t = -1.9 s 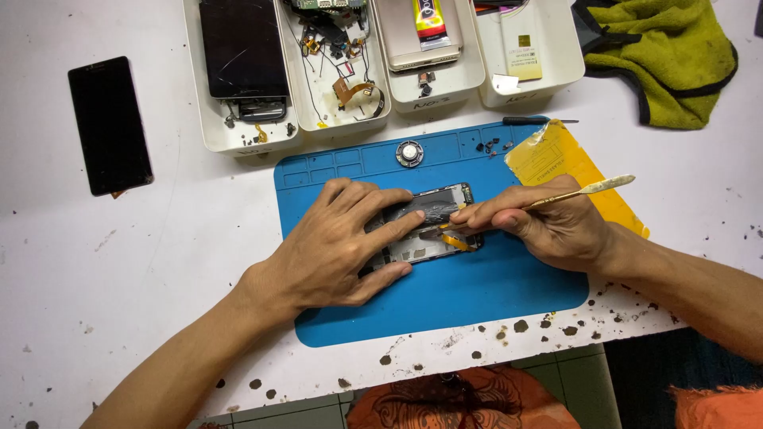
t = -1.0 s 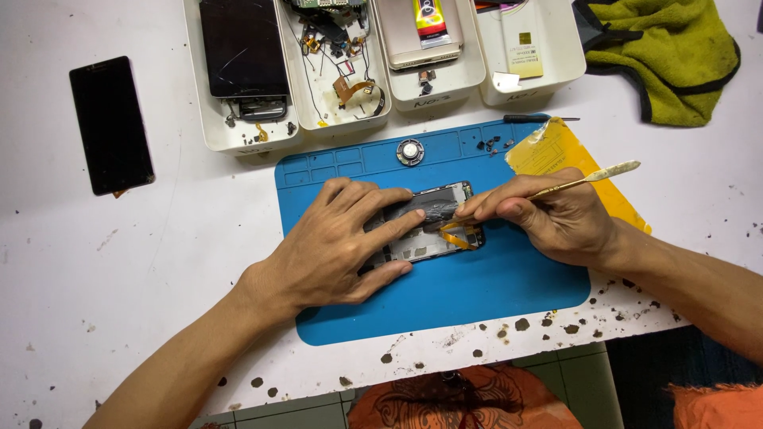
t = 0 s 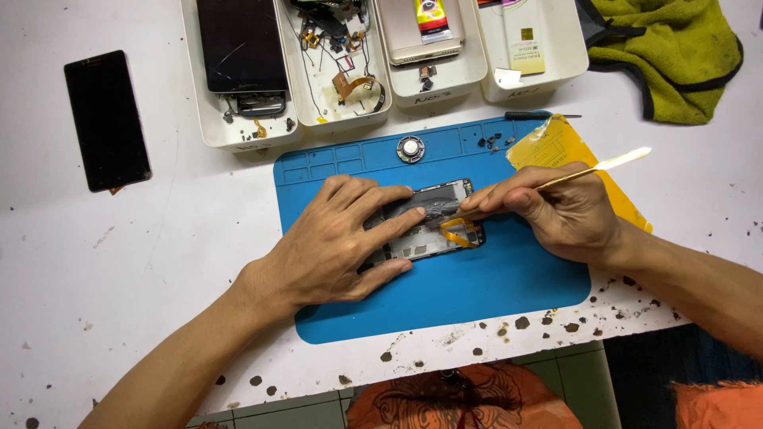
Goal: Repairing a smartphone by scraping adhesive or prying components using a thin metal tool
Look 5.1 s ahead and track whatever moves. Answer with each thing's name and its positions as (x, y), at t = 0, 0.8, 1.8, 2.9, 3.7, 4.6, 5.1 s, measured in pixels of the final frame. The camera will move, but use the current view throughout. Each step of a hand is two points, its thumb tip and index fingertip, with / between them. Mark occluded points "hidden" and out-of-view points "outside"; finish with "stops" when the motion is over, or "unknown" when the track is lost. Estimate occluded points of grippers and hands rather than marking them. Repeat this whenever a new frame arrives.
thin metal pry tool: (546, 186) (539, 195) (537, 190) (542, 188) (538, 195) (537, 189) (530, 193)
right hand: (506, 198)/(482, 204) (496, 211)/(475, 213) (498, 206)/(476, 213) (501, 205)/(478, 210) (497, 209)/(475, 214) (498, 203)/(475, 207) (491, 208)/(467, 211)

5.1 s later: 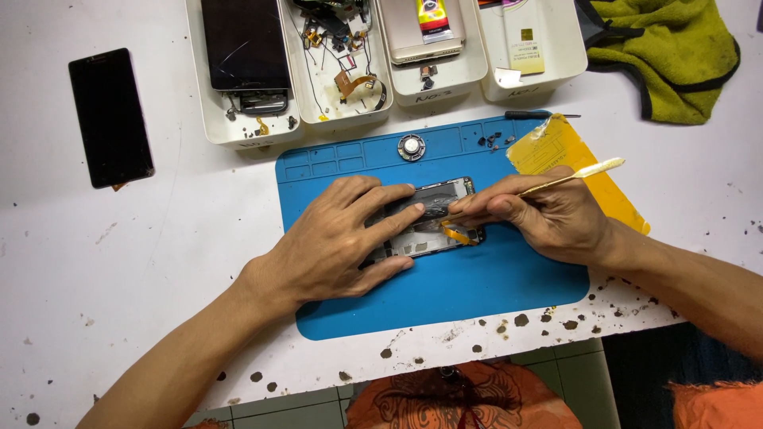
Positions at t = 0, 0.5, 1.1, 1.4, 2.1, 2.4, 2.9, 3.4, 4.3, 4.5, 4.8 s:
thin metal pry tool: (529, 191) (529, 186) (528, 190) (524, 198) (519, 199) (517, 201) (534, 167) (562, 136) (662, 88) (669, 90) (574, 148)
yellow plastic film: (573, 163) (573, 163) (573, 163) (573, 163) (573, 163) (573, 163) (573, 163) (573, 163) (609, 210) (623, 220) (635, 183)
left hand: (414, 264)/(423, 208) (414, 264)/(416, 204) (414, 264)/(416, 204) (415, 264)/(417, 204) (416, 263)/(418, 205) (416, 263)/(418, 203) (414, 265)/(416, 203) (417, 274)/(419, 199) (645, 352)/(629, 274) (647, 348)/(661, 270) (450, 314)/(467, 295)
right hand: (490, 206)/(467, 209) (494, 200)/(469, 206) (493, 204)/(470, 208) (485, 211)/(463, 211) (481, 211)/(457, 210) (479, 214)/(453, 211) (509, 172)/(486, 184) (531, 146)/(522, 148) (659, 84)/(624, 87) (620, 111)/(611, 86) (533, 169)/(510, 169)

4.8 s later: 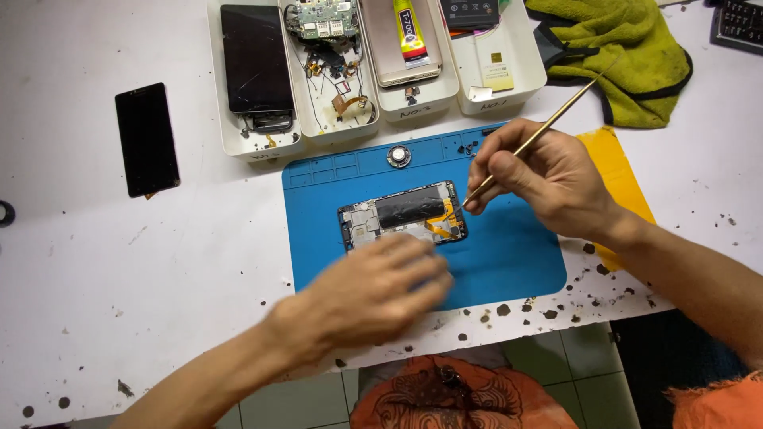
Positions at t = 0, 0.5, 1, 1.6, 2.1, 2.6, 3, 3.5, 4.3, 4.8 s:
thin metal pry tool: (528, 144) (469, 166) (471, 158) (437, 144) stops
left hand: (435, 300)/(449, 280) (382, 259)/(389, 210) stops
right hand: (495, 163)/(479, 166) (429, 203)/(443, 187) (424, 202)/(438, 164) (416, 182)/(407, 179) (417, 182)/(412, 181) (417, 181)/(413, 181) (414, 179)/(413, 181) (416, 177)/(414, 178) (416, 175)/(414, 178) (413, 181)/(411, 184)

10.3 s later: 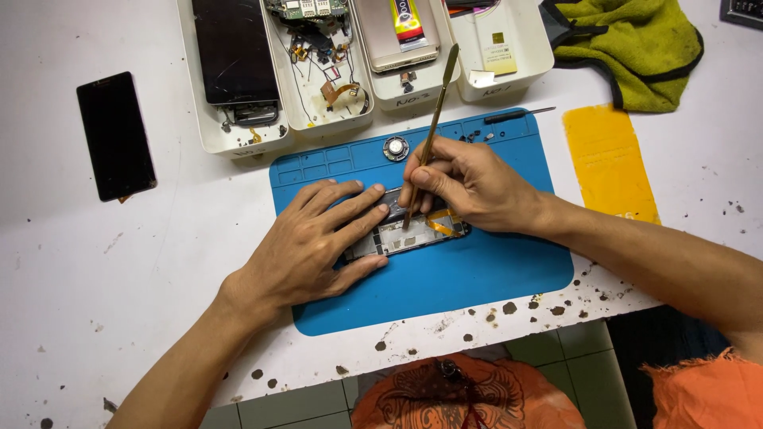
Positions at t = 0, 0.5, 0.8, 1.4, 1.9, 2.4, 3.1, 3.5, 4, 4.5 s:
thin metal pry tool: (432, 136) (481, 131) (483, 163) (494, 169) (497, 158) (489, 163) (495, 179) (498, 169) (500, 174) (498, 177)
right hand: (412, 176)/(407, 180) (432, 195)/(431, 176) (426, 219)/(427, 203) (441, 211)/(450, 200) (469, 168)/(450, 190) (444, 208)/(452, 185) (444, 205)/(444, 195) (446, 204)/(457, 192) (443, 210)/(454, 196) (441, 213)/(454, 199)

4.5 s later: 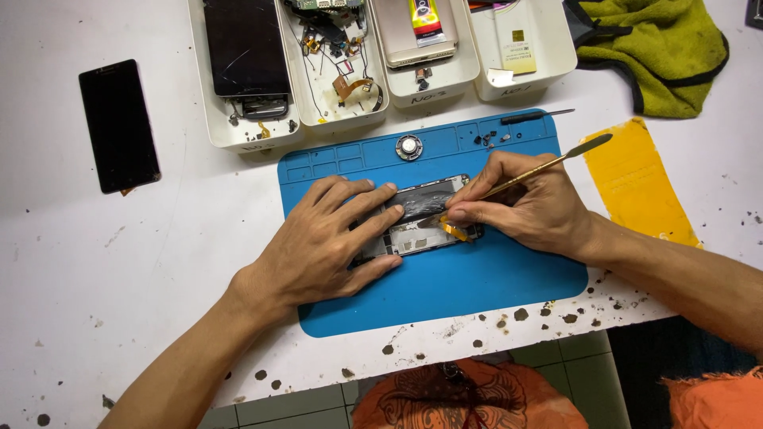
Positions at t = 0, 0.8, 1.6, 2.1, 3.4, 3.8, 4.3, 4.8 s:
thin metal pry tool: (515, 181) (520, 173) (516, 178) (512, 173) (634, 122) outside (688, 198) (728, 178)
yellow plastic film: (639, 187) (639, 187) (639, 187) (639, 187) (639, 187) (639, 187) (675, 182) (707, 179)
left hand: (403, 263)/(401, 209) (402, 263)/(400, 209) (402, 263)/(402, 209) (402, 264)/(402, 208) (404, 248)/(372, 255) (506, 322)/(525, 291) (381, 281)/(373, 222) (387, 269)/(402, 209)
right hand: (455, 216)/(469, 202) (460, 206)/(475, 196) (459, 212)/(473, 197) (457, 205)/(470, 193) (570, 156)/(564, 146) outside (642, 197)/(652, 167) outside/(674, 151)

